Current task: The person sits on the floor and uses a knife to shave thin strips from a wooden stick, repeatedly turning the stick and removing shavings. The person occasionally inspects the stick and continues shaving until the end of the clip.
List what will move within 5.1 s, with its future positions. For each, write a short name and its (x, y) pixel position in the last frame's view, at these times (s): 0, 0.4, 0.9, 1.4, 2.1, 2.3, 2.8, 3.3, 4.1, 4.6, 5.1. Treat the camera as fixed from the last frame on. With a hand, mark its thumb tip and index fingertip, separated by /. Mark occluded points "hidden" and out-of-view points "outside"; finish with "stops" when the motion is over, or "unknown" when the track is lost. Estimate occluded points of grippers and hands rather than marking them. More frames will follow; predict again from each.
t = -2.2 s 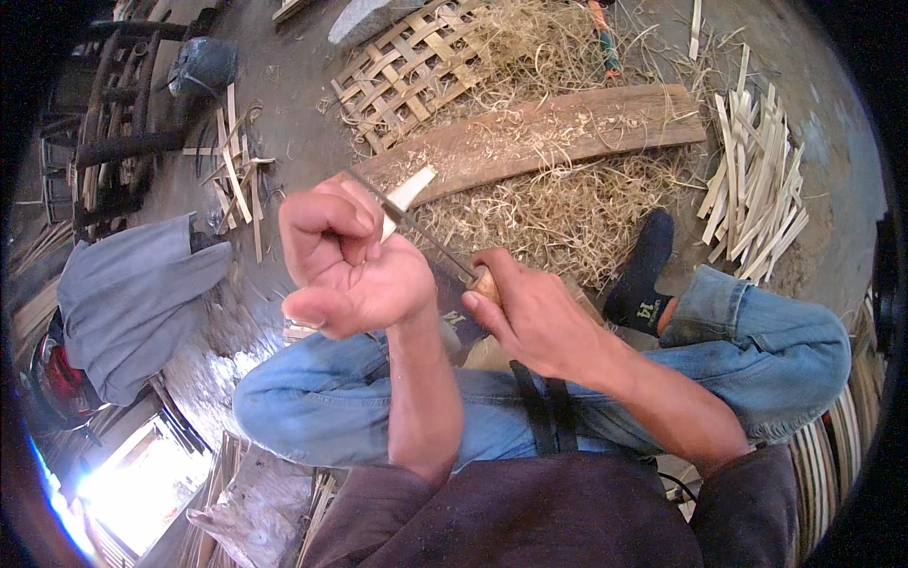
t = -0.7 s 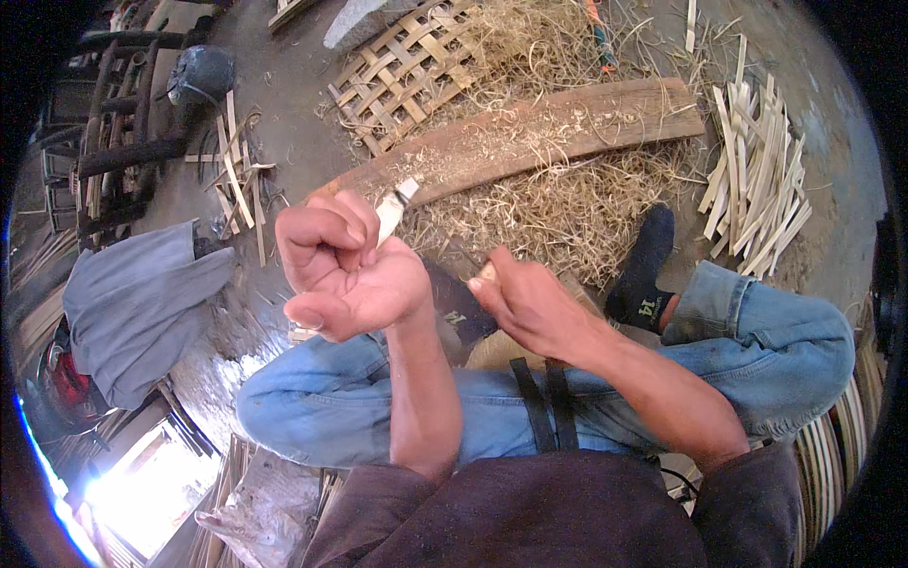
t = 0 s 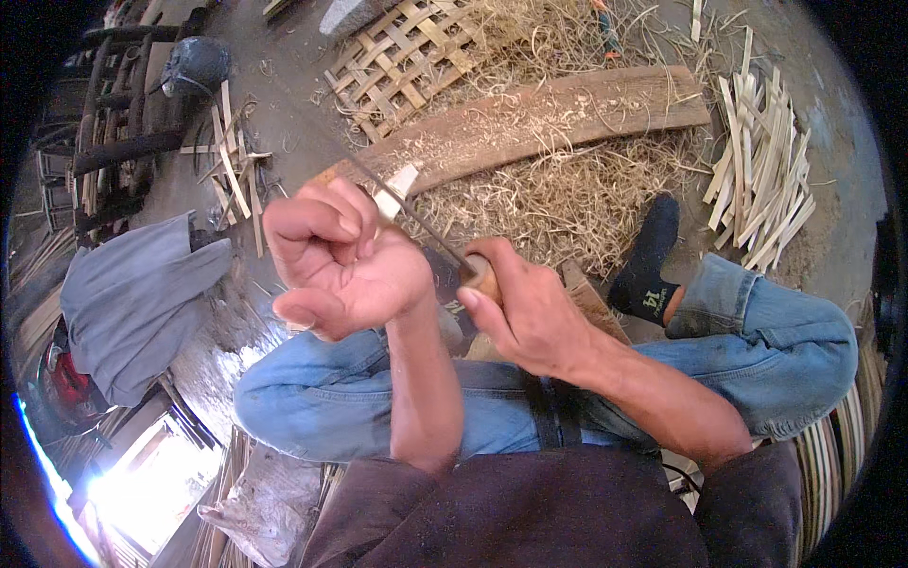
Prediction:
large knife with wooden handle: (430, 234) (436, 231) (441, 244) (456, 236) (415, 228) (415, 216) (422, 233) (454, 236) (451, 239) (454, 229) (451, 138)
flat pale bamboo strip: (386, 203) (381, 204) (360, 215) (375, 214) (376, 208) (378, 193) (380, 207) (364, 211) (356, 231) (343, 229) (417, 275)
left hand: (259, 346)/(333, 232) (248, 336)/(325, 232) (232, 361)/(306, 257) (245, 351)/(318, 248) (251, 345)/(318, 243) (246, 343)/(317, 244) (247, 350)/(315, 251) (238, 354)/(302, 255) (230, 358)/(295, 269) (229, 344)/(291, 262) (187, 250)/(225, 250)
right hand: (466, 290)/(477, 249) (460, 283)/(478, 251) (463, 282)/(476, 252) (468, 280)/(487, 259) (454, 290)/(475, 257) (450, 283)/(471, 253) (450, 286)/(468, 256) (471, 274)/(483, 245) (473, 294)/(495, 276) (481, 273)/(492, 245) (467, 220)/(497, 173)

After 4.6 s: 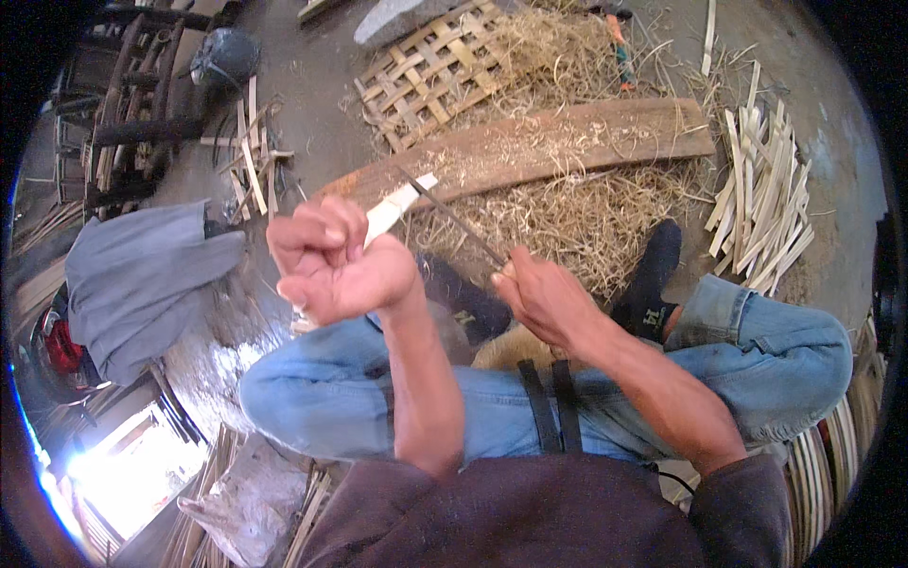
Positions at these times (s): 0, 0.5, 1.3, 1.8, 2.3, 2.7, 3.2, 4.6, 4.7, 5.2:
large knife with wooden handle: (472, 236) (481, 147) (470, 218) (514, 176) (482, 207) (471, 208) (488, 200) (455, 209) (463, 209) (461, 220)
flat pale bamboo strip: (383, 214) (440, 270) (463, 308) (490, 256) (374, 173) (359, 180) (382, 157) (398, 158) (403, 171) (406, 195)
left hand: (260, 308)/(326, 242) (215, 223)/(255, 227) (299, 183)/(334, 158) (516, 357)/(520, 301) (295, 158)/(337, 161) (245, 206)/(296, 154) (249, 138)/(309, 129) (263, 126)/(313, 144) (269, 123)/(317, 136) (303, 131)/(337, 158)
right hand: (495, 279)/(507, 254) (490, 223)/(519, 183) (473, 311)/(476, 274) (489, 215)/(485, 213) (488, 245)/(498, 221) (498, 252)/(506, 232) (486, 224)/(498, 206) (484, 255)/(499, 239) (484, 247)/(496, 230) (489, 255)/(501, 242)

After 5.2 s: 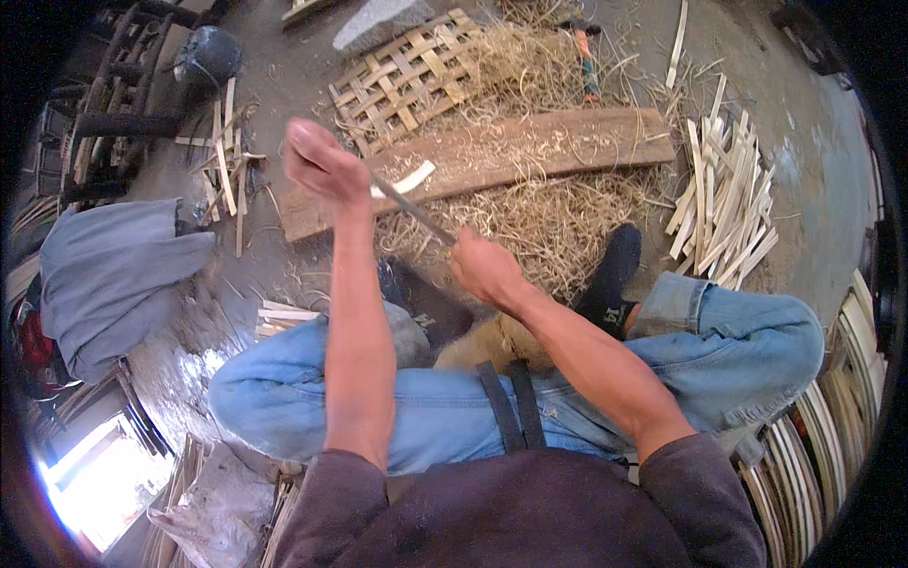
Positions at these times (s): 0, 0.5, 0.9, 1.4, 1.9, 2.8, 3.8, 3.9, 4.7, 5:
large knife with wooden handle: (428, 223) (463, 195) (403, 230) (417, 226) (413, 216) (424, 205) (374, 222) (357, 222) (304, 264) (417, 204)
flat pale bamboo strip: (379, 190) (359, 187) (370, 190) (367, 202) (329, 199) (257, 216) (275, 251) (264, 240) (251, 235) (224, 246)
left hand: (287, 124)/(315, 154) (250, 143)/(285, 165) (255, 154)/(296, 173) (264, 164)/(295, 187) (189, 236)/(249, 225) (122, 430)/(166, 395) (134, 483)/(180, 433) (130, 479)/(176, 425) (171, 518)/(180, 424) (149, 523)/(161, 446)
right hand: (456, 257)/(467, 244) (469, 237)/(485, 227) (436, 280)/(446, 267) (440, 267)/(455, 257) (426, 258)/(436, 234) (406, 260)/(423, 240) (389, 281)/(399, 244) (385, 280)/(394, 244) (368, 262)/(371, 237) (405, 234)/(413, 220)

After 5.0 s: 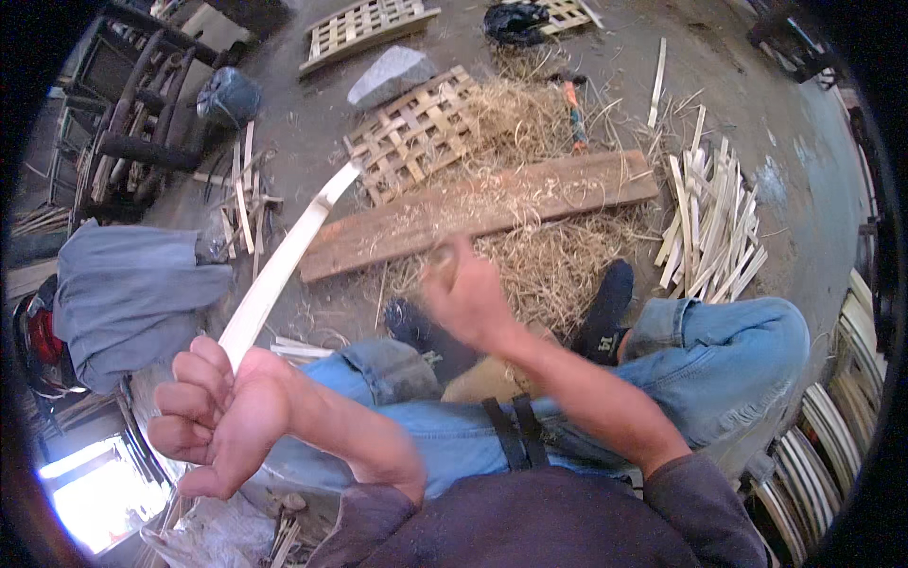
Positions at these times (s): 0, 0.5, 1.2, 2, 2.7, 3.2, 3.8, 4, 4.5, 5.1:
large knife with wooden handle: (437, 244) (340, 288) (387, 239) (460, 57) (518, 115) (530, 82) (546, 168) hidden (570, 110) (583, 104)
flat pale bamboo strip: (285, 258) (289, 270) (278, 274) (455, 140) (453, 184) (484, 166) (492, 158) (516, 175) (508, 188) (519, 189)
left hand: (170, 499)/(196, 430) (186, 504)/(221, 429) (176, 509)/(210, 449) (451, 207)/(490, 211) (467, 246)/(489, 267) (489, 234)/(513, 261) (514, 244)/(529, 273) (515, 255)/(533, 283) (524, 268)/(542, 291) (526, 270)/(537, 288)
right hand: (427, 269)/(433, 259) (404, 288)/(412, 266) (414, 286)/(420, 256) (464, 157)/(485, 110) (571, 109)/(579, 104) (588, 124)/(590, 116) (608, 133)/(614, 133) (722, 10)/(722, 8) (658, 98)/(663, 91) (657, 101)/(656, 93)

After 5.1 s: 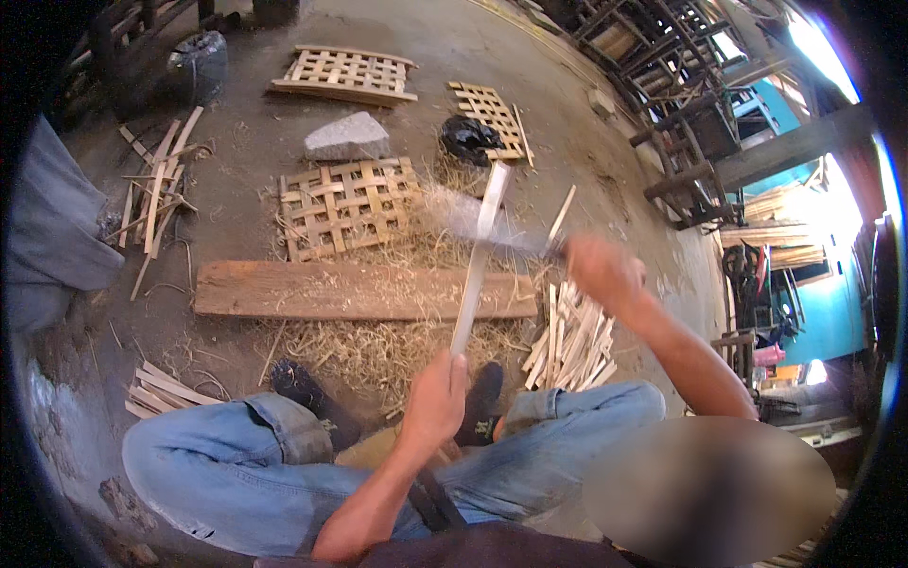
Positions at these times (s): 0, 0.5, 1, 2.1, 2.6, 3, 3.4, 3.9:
large knife with wooden handle: (528, 243) (605, 225) (505, 277) (557, 193) (491, 312) (533, 232) (536, 233) (501, 311)
flat pale bamboo strip: (470, 295) (520, 309) (462, 373) (486, 331) (443, 326) (455, 322) (452, 322) (454, 332)
left hand: (465, 360)/(463, 376) (478, 379)/(478, 384) (463, 333)/(457, 314) (466, 352)/(489, 365) (439, 354)/(441, 350) (445, 360)/(443, 355) (447, 352)/(454, 364) (446, 350)/(461, 381)
right hand: (583, 256)/(584, 250) (552, 259)/(562, 253) (466, 344)/(478, 322) (515, 241)/(532, 230) (550, 302)/(553, 295) (567, 285)/(574, 280) (576, 269)/(580, 259) (555, 305)/(556, 299)

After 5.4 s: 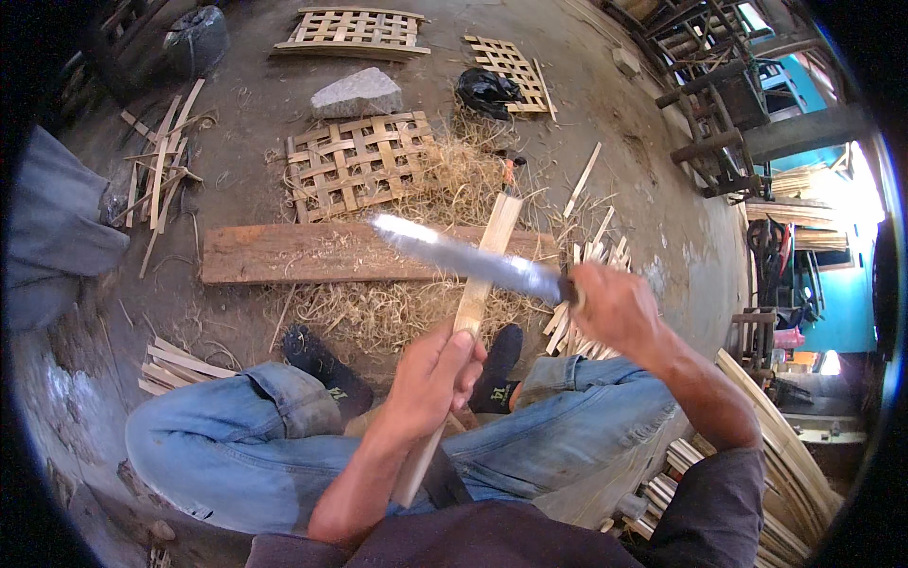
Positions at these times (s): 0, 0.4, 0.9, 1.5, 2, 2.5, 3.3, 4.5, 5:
large knife with wooden handle: (522, 277) (538, 255) (496, 309) (575, 183) (465, 237) (446, 280) (370, 356) (362, 353) (363, 348)
flat pale bamboo strip: (467, 319) (470, 328) (452, 338) (439, 293) (438, 304) (338, 264) (355, 289) (366, 295) (370, 288)
left hand: (463, 329)/(477, 355) (464, 333)/(477, 358) (449, 322)/(458, 351) (443, 308)/(458, 328) (400, 289)/(393, 258) (251, 284)/(266, 275) (306, 315)/(283, 286) (268, 391)/(284, 340) (282, 342)/(305, 320)
right hand: (581, 282)/(580, 262) (572, 293)/(571, 273) (549, 305)/(548, 282) (559, 234)/(565, 222) (427, 300)/(436, 286) (431, 323)/(441, 297) (401, 402)/(405, 379) (399, 405)/(398, 380) (398, 391)/(402, 364)

